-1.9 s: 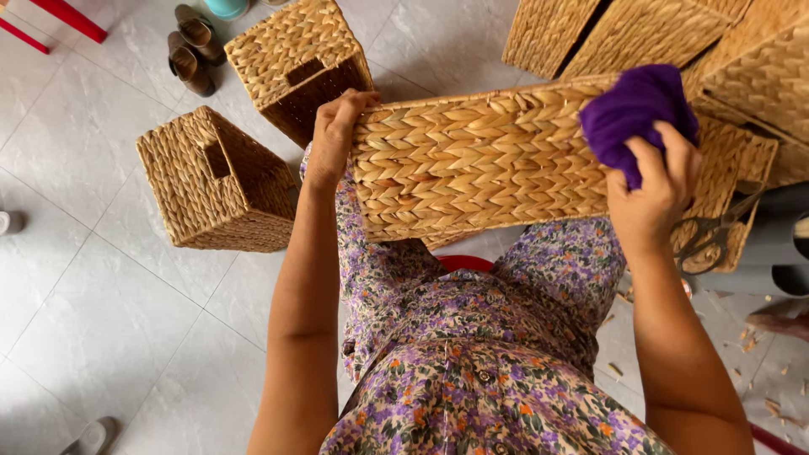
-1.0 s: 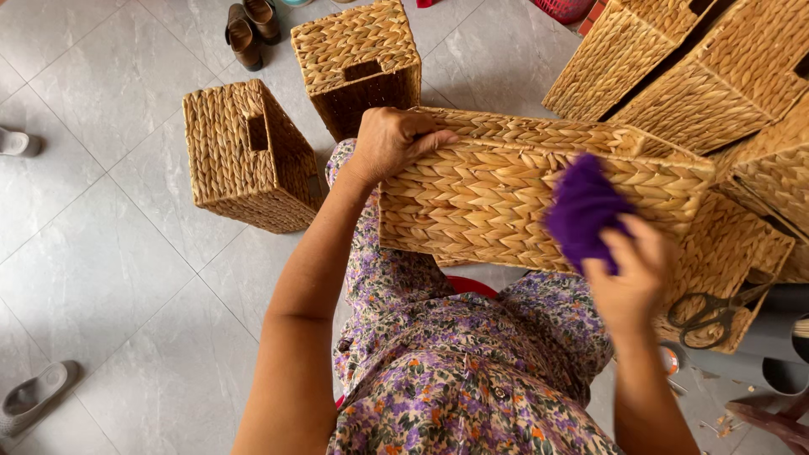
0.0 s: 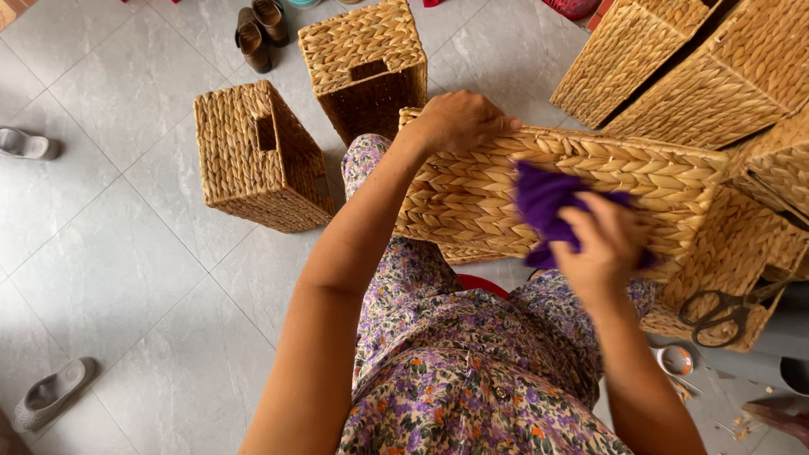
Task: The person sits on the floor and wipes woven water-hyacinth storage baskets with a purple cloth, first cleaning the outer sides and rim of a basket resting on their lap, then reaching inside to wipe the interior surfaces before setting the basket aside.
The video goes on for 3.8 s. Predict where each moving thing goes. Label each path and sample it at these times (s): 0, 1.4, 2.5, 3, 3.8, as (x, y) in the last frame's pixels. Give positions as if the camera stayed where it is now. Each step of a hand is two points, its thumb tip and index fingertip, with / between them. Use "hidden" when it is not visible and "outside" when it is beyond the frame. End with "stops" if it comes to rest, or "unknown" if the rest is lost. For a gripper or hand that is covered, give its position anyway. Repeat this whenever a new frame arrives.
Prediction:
purple cloth: (562, 212) (570, 205) (545, 200) (516, 211) (454, 208)
right hand: (556, 227)/(567, 214) (553, 229)/(564, 212) (521, 222)/(531, 207) (507, 237)/(509, 218) (429, 242)/(421, 217)

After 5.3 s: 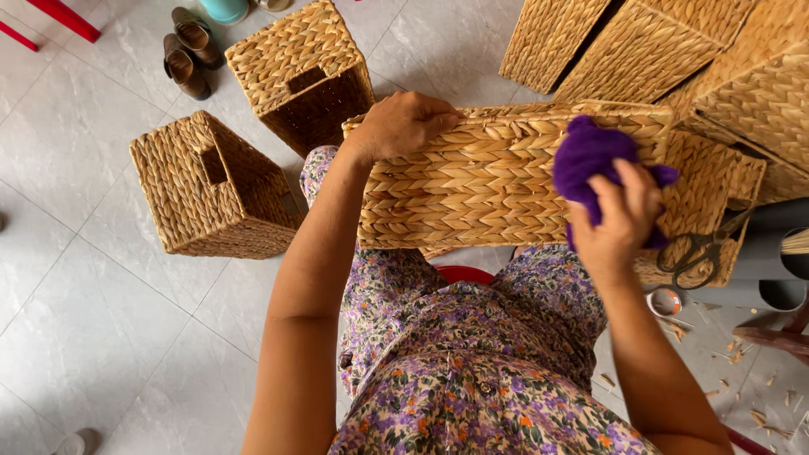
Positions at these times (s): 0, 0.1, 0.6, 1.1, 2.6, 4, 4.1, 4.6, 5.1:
purple cloth: (597, 171) (537, 173) (467, 181) (508, 174) (421, 211) (596, 171) (572, 165) (428, 183) (534, 169)
left hand: (455, 119)/(457, 117) (457, 122)/(459, 121) (456, 113)/(443, 133) (457, 110)/(450, 125) (457, 123)/(447, 129) (459, 113)/(446, 126) (455, 111)/(443, 128) (454, 112)/(457, 122) (451, 107)/(457, 123)
right hand: (575, 195)/(589, 183) (510, 202)/(522, 185) (473, 217)/(469, 196) (490, 208)/(497, 191) (422, 250)/(412, 227) (582, 189)/(596, 181) (543, 191)/(561, 178) (437, 216)/(426, 197) (508, 201)/(518, 181)

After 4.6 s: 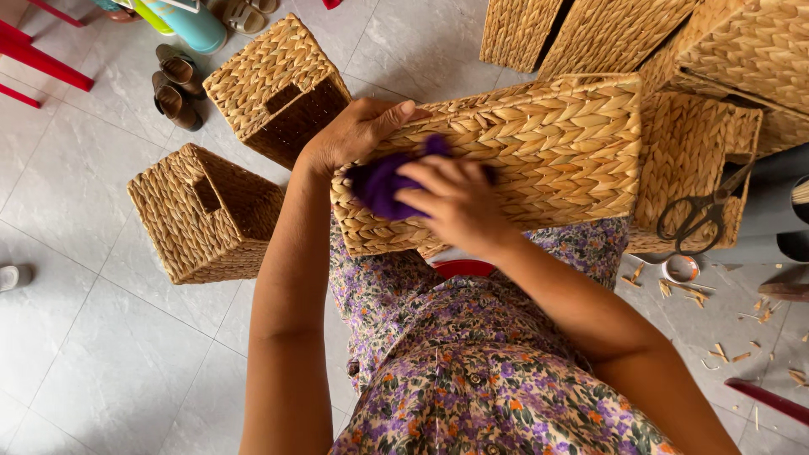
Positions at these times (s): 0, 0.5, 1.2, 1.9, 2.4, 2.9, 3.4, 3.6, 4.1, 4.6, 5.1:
woven water-hyacinth basket: (490, 164) (485, 165) (485, 160) (455, 168) (581, 169) (496, 176) (496, 178) (501, 176) (491, 178) stops
purple cloth: (402, 182) (505, 152) (480, 187) (613, 193) (783, 170) (606, 162) (392, 199) (429, 184) (504, 159) (423, 208) (495, 201)
left hand: (410, 108)/(422, 116) (407, 103)/(422, 117) (431, 112)/(426, 117) (647, 85)/(600, 88) (615, 34)/(558, 81) (404, 118)/(406, 141) (397, 135)/(411, 152) (403, 134)/(409, 155) (400, 131)/(408, 149) stops
right hand: (417, 213)/(401, 196) (485, 187)/(490, 167) (482, 219)/(484, 206) (611, 207)/(630, 185) (802, 176)/outside (605, 161)/(610, 147) (402, 239)/(389, 210) (441, 216)/(429, 194) (492, 199)/(498, 183) (444, 248)/(431, 225) (496, 237)/(495, 220)

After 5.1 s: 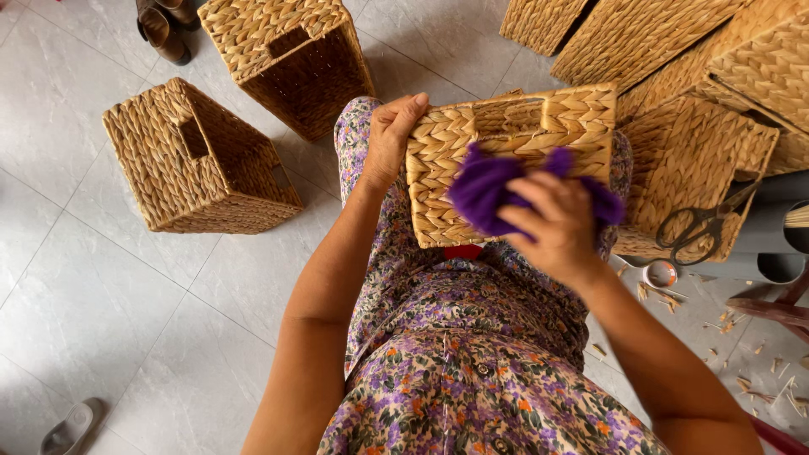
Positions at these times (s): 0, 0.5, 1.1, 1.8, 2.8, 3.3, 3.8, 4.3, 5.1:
purple cloth: (508, 192) (439, 197) (449, 150) (567, 132) (431, 177) (433, 176) (489, 168) (517, 172) (570, 160)
right hand: (503, 230)/(506, 212) (449, 234)/(442, 212) (433, 191)/(434, 165) (553, 168)/(569, 153) (416, 219)/(414, 195) (418, 220)/(417, 196) (489, 198)/(486, 182) (505, 209)/(507, 194) (570, 191)/(575, 177)

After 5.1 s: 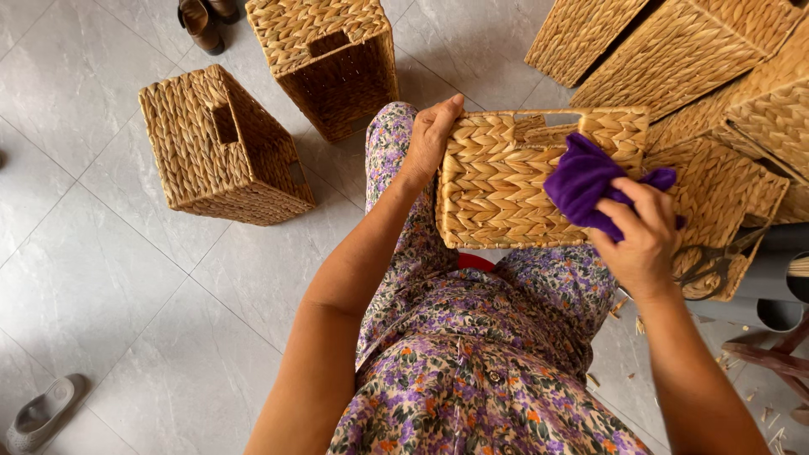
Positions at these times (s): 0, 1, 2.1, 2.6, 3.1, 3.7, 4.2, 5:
woven water-hyacinth basket: (541, 178) (535, 178) (532, 175) (534, 173) (500, 188) (565, 174) (546, 167) (543, 159)
purple cloth: (594, 187) (574, 175) (466, 201) (608, 204) (603, 236) (786, 197) (724, 202) (639, 132)
left hand: (457, 95)/(459, 129) (448, 101)/(454, 130) (446, 100)/(451, 128) (479, 93)/(475, 97) (616, 123)/(571, 131) (350, 53)/(362, 96) (380, 53)/(406, 83) (413, 53)/(409, 88)
right hand: (591, 216)/(598, 203) (548, 198)/(560, 186) (449, 243)/(450, 223) (608, 237)/(617, 222) (608, 238)/(619, 222) (785, 201)/outside (728, 202)/(745, 187) (623, 174)/(632, 160)

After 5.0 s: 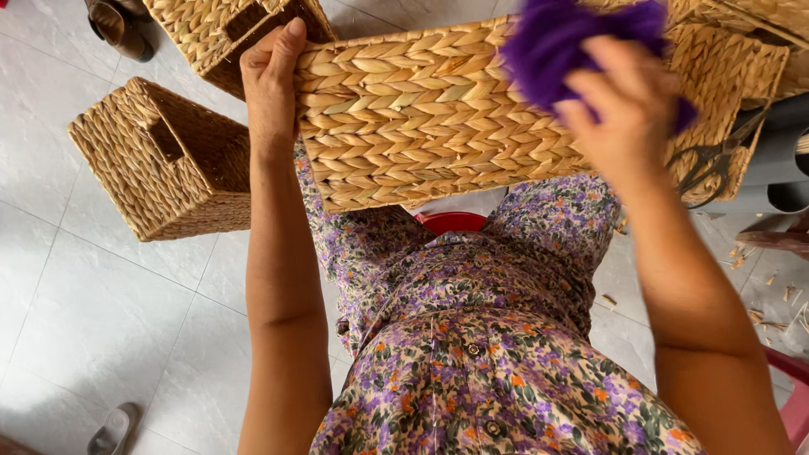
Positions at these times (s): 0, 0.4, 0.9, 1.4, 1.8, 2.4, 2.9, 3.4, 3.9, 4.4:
purple cloth: (575, 53) (452, 105) (480, 128) (439, 138) (396, 147) (394, 91) (581, 42) (448, 126) (467, 138) (482, 102)
left hand: (292, 27)/(306, 68) (293, 19)/(301, 61) (294, 22)/(299, 71) (292, 25)/(297, 68) (293, 25)/(294, 74) (289, 20)/(296, 65) (288, 25)/(298, 69) (284, 32)/(285, 80) (285, 29)/(296, 75) (282, 26)/(286, 72)
right hand: (568, 105)/(574, 88) (436, 162)/(436, 143) (490, 178)/(489, 164) (433, 198)/(427, 180) (404, 203)/(404, 186) (360, 152)/(360, 123) (580, 84)/(594, 65) (426, 181)/(420, 171) (454, 186)/(455, 176) (446, 148)/(449, 129)

